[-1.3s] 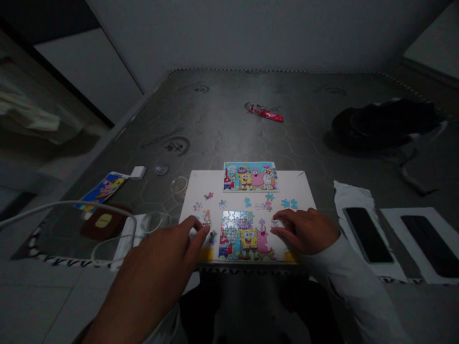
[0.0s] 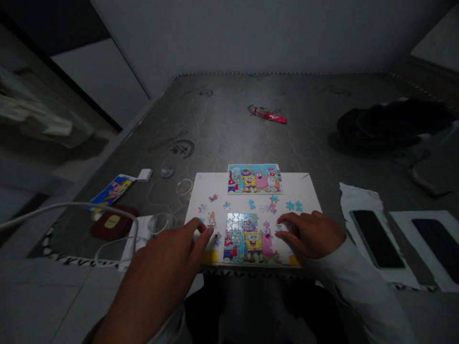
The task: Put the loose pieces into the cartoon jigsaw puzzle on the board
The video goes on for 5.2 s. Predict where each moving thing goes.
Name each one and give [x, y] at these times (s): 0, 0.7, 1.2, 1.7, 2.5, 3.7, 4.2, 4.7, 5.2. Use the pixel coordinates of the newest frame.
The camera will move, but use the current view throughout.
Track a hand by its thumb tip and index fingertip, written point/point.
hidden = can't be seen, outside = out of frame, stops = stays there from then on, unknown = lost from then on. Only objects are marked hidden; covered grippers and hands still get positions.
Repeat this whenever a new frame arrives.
white and brown puzzle piece: [212, 223] [212, 223] [212, 223] [212, 223] [212, 223] [212, 223] [211, 224] [210, 225] [256, 219]
left hand: [208, 230]/[204, 238] [209, 231]/[203, 240] [209, 230]/[203, 238] [208, 231]/[203, 238] [200, 229]/[195, 236] [209, 224]/[207, 215] [211, 222]/[209, 212] [207, 225]/[205, 226] [250, 220]/[252, 220]
right hand: [279, 231]/[281, 221] [280, 231]/[281, 221] [279, 231]/[281, 221] [279, 232]/[281, 221] [280, 232]/[282, 222] [284, 230]/[281, 222] [282, 231]/[279, 222] [283, 231]/[280, 223] [280, 241]/[280, 228]

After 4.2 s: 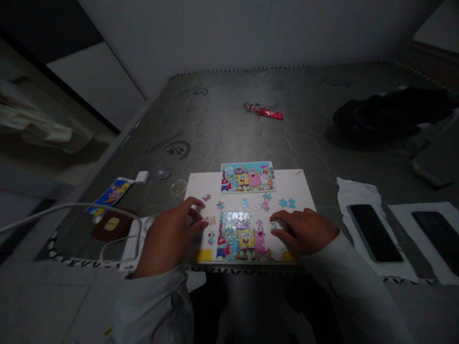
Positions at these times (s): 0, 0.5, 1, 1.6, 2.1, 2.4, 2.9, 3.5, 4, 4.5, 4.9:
white and brown puzzle piece: [203, 224] [202, 226] [246, 219] [270, 224] [270, 223] [269, 223] [270, 223] [270, 223] [271, 224] [272, 227] [273, 227]
left hand: [205, 222]/[203, 212] [201, 226]/[199, 227] [242, 219]/[244, 220] [264, 221]/[265, 218] [270, 233]/[259, 228] [270, 233]/[261, 228] [270, 234]/[261, 229] [270, 234]/[261, 229] [270, 234]/[264, 231] [267, 239]/[261, 234] [254, 246]/[247, 239]
right hand: [276, 229]/[273, 220] [277, 229]/[274, 221] [275, 239]/[274, 226] [277, 222]/[275, 223] [275, 222]/[279, 225] [274, 223]/[273, 218] [273, 220]/[273, 219] [276, 221]/[274, 217] [272, 221]/[274, 219] [279, 228]/[274, 220] [282, 235]/[277, 221]

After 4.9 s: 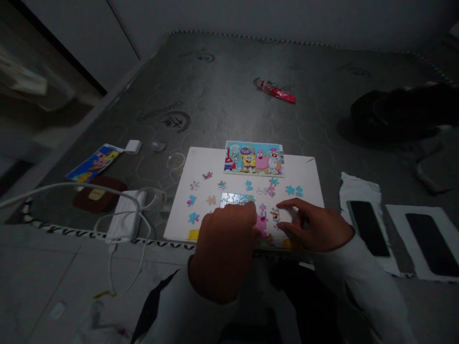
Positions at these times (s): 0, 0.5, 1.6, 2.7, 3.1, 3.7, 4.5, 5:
left hand: [254, 231]/[248, 223] [257, 234]/[250, 225] [256, 228]/[248, 225] [244, 218]/[234, 217] [245, 218]/[235, 218] [239, 217]/[233, 217] [192, 191]/[187, 185] [195, 191]/[193, 188]
right hand: [283, 223]/[279, 208] [278, 228]/[277, 213] [282, 223]/[284, 210] [289, 208]/[292, 206] [288, 208]/[290, 206] [287, 207]/[290, 209] [286, 207]/[293, 209] [289, 206]/[289, 205]

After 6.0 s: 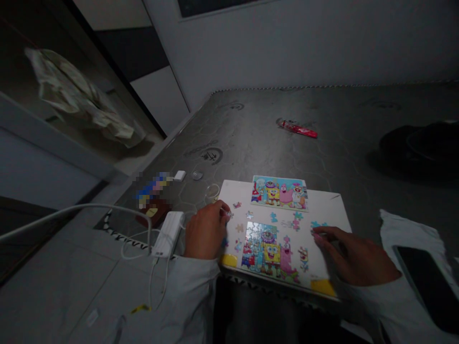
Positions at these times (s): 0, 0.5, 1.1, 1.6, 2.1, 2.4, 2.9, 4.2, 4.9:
white, pink and blue puzzle piece: [228, 214] [246, 214] [295, 251] [295, 254] [296, 251] [297, 251] [297, 248] [298, 247] [307, 250]
left hand: [226, 218]/[228, 214] [244, 219]/[245, 220] [286, 249]/[283, 253] [287, 247]/[286, 252] [293, 256]/[294, 247] [294, 256]/[292, 247] [291, 254]/[291, 242] [291, 253]/[289, 243] [283, 251]/[278, 246]
right hand: [320, 238]/[315, 233] [321, 237]/[315, 232] [305, 250]/[303, 250] [304, 256]/[301, 259] [307, 252]/[303, 256] [308, 252]/[304, 254] [301, 254]/[299, 241] [302, 253]/[300, 241] [305, 267]/[303, 240]

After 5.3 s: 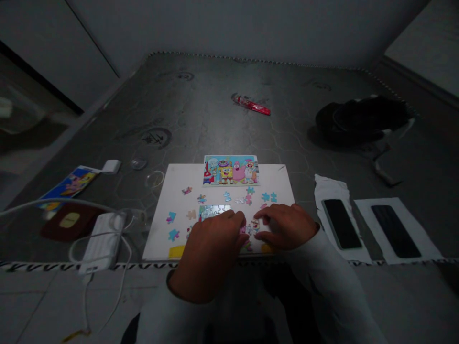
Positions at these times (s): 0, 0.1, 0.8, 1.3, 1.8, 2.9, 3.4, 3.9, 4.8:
left hand: [241, 235]/[239, 231] [242, 237]/[241, 232] [246, 237]/[245, 229] [250, 230]/[249, 228] [252, 223]/[248, 228] [192, 207]/[190, 206] [161, 208]/[160, 208] [184, 194]/[183, 192] [184, 196]/[182, 199]

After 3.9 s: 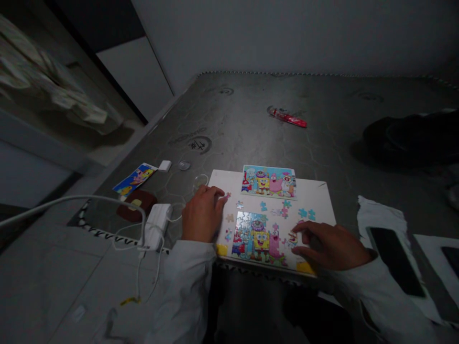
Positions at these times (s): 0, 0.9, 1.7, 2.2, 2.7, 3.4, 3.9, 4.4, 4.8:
white and brown puzzle piece: [293, 238] [293, 238] [294, 242] stops
white, pink and blue puzzle piece: [293, 233] [293, 233] [294, 237] [294, 238] [293, 239] [293, 239] [297, 242] [296, 239] [295, 238]
left hand: [225, 198]/[223, 196] [226, 200]/[222, 202] [273, 253]/[265, 245] [276, 253]/[266, 247] [278, 256]/[267, 249] [276, 257]/[268, 250] [277, 254]/[267, 248] stops
right hand: [298, 247]/[295, 234] [303, 253]/[295, 237] [298, 254]/[293, 237] [299, 258]/[291, 234] [295, 254]/[289, 237] [295, 254]/[292, 237] [299, 256]/[294, 240] [297, 253]/[294, 237] [296, 252]/[293, 237]

